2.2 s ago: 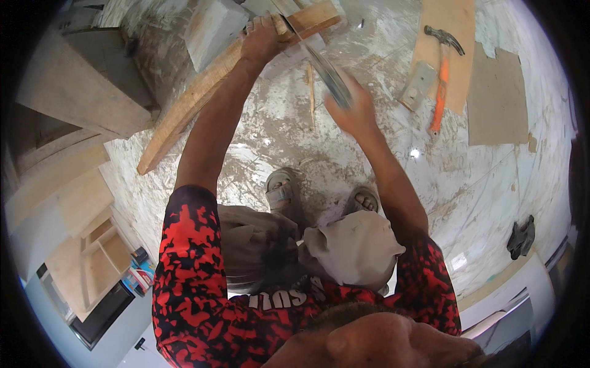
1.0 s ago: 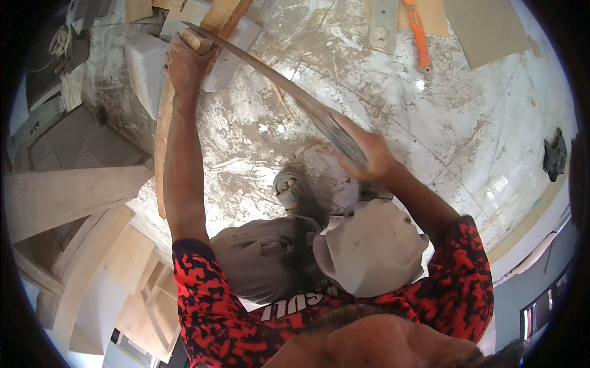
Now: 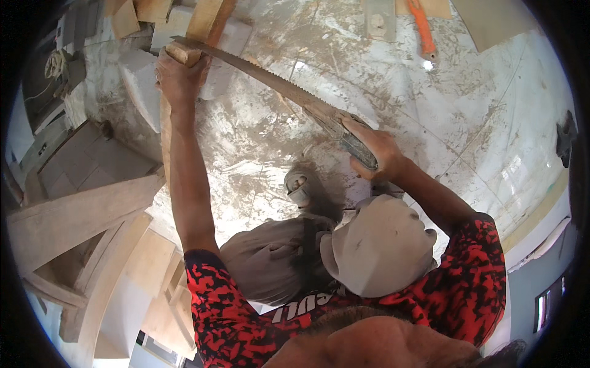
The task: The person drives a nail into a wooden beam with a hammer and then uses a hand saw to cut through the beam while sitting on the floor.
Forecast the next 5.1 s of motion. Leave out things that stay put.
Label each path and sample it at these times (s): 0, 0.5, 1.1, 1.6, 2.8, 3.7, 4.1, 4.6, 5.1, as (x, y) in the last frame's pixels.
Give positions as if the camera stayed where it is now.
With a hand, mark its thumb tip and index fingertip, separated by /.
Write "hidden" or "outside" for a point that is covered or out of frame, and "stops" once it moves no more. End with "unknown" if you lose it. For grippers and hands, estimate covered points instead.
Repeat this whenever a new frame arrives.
hand saw: (297, 95) (282, 88) (173, 45) (162, 39) (293, 95) (251, 71) (170, 44) (297, 76) (243, 55)
long wooden beam: (166, 115) (166, 119) (184, 114) (186, 108) (187, 114) (186, 116) (184, 115) (190, 116) (195, 116)
left hand: (204, 57)/(173, 49) (204, 60)/(171, 53) (192, 56)/(172, 55) (200, 58)/(171, 49) (204, 58)/(171, 55) (200, 59)/(169, 55) (191, 68)/(167, 56) (195, 61)/(161, 56) (205, 58)/(171, 56)
right hand: (346, 145)/(333, 106) (335, 142)/(319, 102) (210, 88)/(189, 47) (206, 75)/(190, 49) (345, 151)/(329, 109) (303, 120)/(276, 81) (215, 86)/(195, 54) (358, 142)/(342, 95) (303, 104)/(277, 60)

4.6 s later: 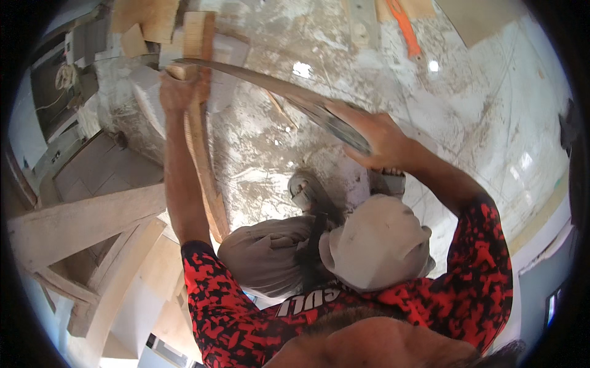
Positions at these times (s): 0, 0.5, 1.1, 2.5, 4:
hand saw: (288, 91) (239, 75) (291, 88) (261, 82) (280, 88)
right hand: (349, 148)/(329, 106) (296, 116)/(269, 77) (357, 129)/(325, 90) (319, 120)/(291, 82) (345, 139)/(320, 97)

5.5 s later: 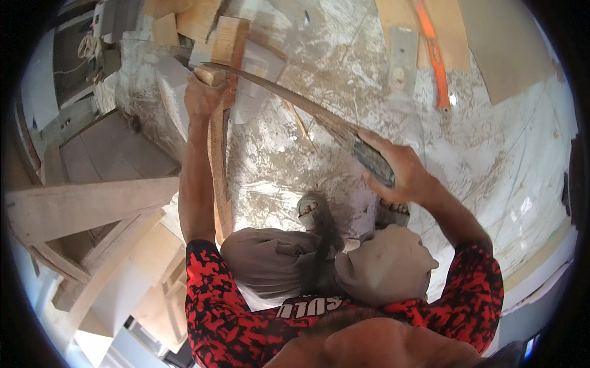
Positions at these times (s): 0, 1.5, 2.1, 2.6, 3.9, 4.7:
hand saw: (313, 109) (311, 94) (321, 90) (312, 87) (296, 114) (175, 114)
long wooden beam: (218, 129) (153, 244) (153, 244) (153, 244) (153, 238) (145, 203)
thick white block: (171, 87) (171, 87) (184, 110) (174, 107) (187, 72) (187, 72)
left hand: (228, 83)/(198, 78) (209, 115)/(204, 106) (185, 131)/(203, 120) (168, 127)/(186, 115) (215, 154)/(190, 137) (154, 71)/(167, 71)
right hand: (370, 180)/(363, 134) (388, 177)/(392, 123) (398, 168)/(398, 123) (395, 163)/(392, 124) (399, 237)/(414, 188) (248, 168)/(217, 103)

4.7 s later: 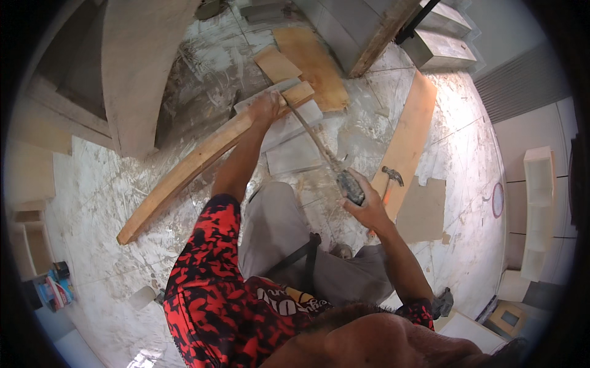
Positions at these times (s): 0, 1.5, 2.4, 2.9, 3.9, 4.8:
hand saw: (323, 150) (312, 149) (334, 182) (327, 165) (309, 132) (317, 155)
long wooden beam: (212, 145) (244, 117) (236, 117) (238, 117) (258, 113) (246, 116)
left hand: (276, 91)/(268, 96) (263, 101)/(258, 109) (267, 99)/(262, 109) (267, 99)/(261, 111) (268, 98)/(260, 108) (261, 101)/(254, 112)
right hand: (343, 199)/(350, 171) (323, 190)/(327, 163) (347, 212)/(348, 188) (338, 199)/(339, 174) (319, 168)/(323, 142) (331, 197)/(337, 169)

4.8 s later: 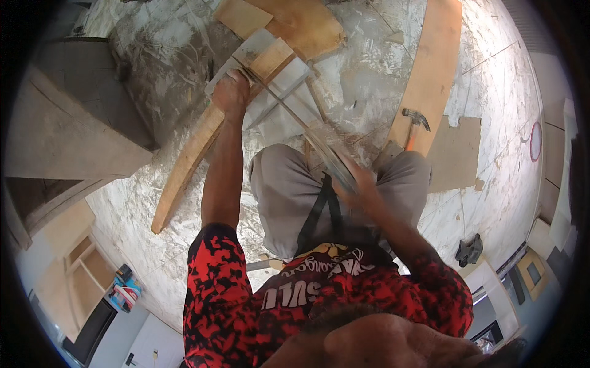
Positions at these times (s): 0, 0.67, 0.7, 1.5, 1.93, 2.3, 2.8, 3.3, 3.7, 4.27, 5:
hand saw: (309, 133) (257, 71) (263, 87) (276, 86) (298, 107) (324, 138) (319, 132) (324, 141) (323, 144) (320, 142) (269, 89)
left hand: (234, 73)/(233, 84) (237, 67)/(238, 78) (235, 70)/(236, 81) (241, 65)/(240, 75) (247, 66)/(245, 73) (247, 65)/(248, 74) (251, 68)/(249, 73) (240, 67)/(239, 75) stops
right hand: (334, 182)/(336, 150) (280, 127)/(284, 95) (281, 132)/(285, 99) (299, 128)/(300, 97) (320, 144)/(318, 116) (357, 186)/(355, 162) (352, 179)/(349, 155) (343, 180)/(341, 152) (344, 187)/(345, 157) (336, 176)/(336, 145) (293, 130)/(295, 102)

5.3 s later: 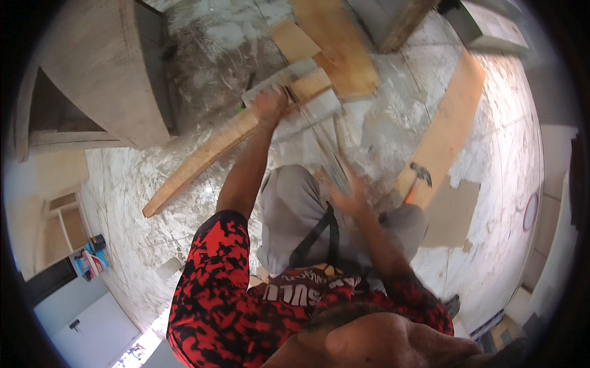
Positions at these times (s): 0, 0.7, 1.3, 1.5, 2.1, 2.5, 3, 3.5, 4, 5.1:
hand saw: (321, 143) (310, 125) (310, 128) (310, 128) (299, 110) (300, 102) (304, 116) (318, 164) (318, 153) (286, 86)
long wooden beam: (230, 132) (229, 133) (215, 142) (217, 145) (220, 129) (220, 137) (221, 140) (224, 137) stops
left hand: (275, 86)/(272, 94) (276, 88)/(271, 97) (283, 108)/(275, 79) (283, 117)/(275, 85) (281, 115)/(273, 79) (289, 119)/(278, 79) (302, 116)/(283, 79) (300, 116)/(279, 81) (301, 114)/(277, 81) (293, 108)/(269, 81)
right hand: (330, 181)/(337, 157) (319, 166)/(323, 141) (320, 157)/(327, 133) (321, 161)/(327, 136) (314, 152)/(321, 129) (319, 152)/(326, 131) (319, 163)/(327, 141) (326, 212)/(337, 187) (327, 199)/(336, 175) (300, 139)/(308, 110)

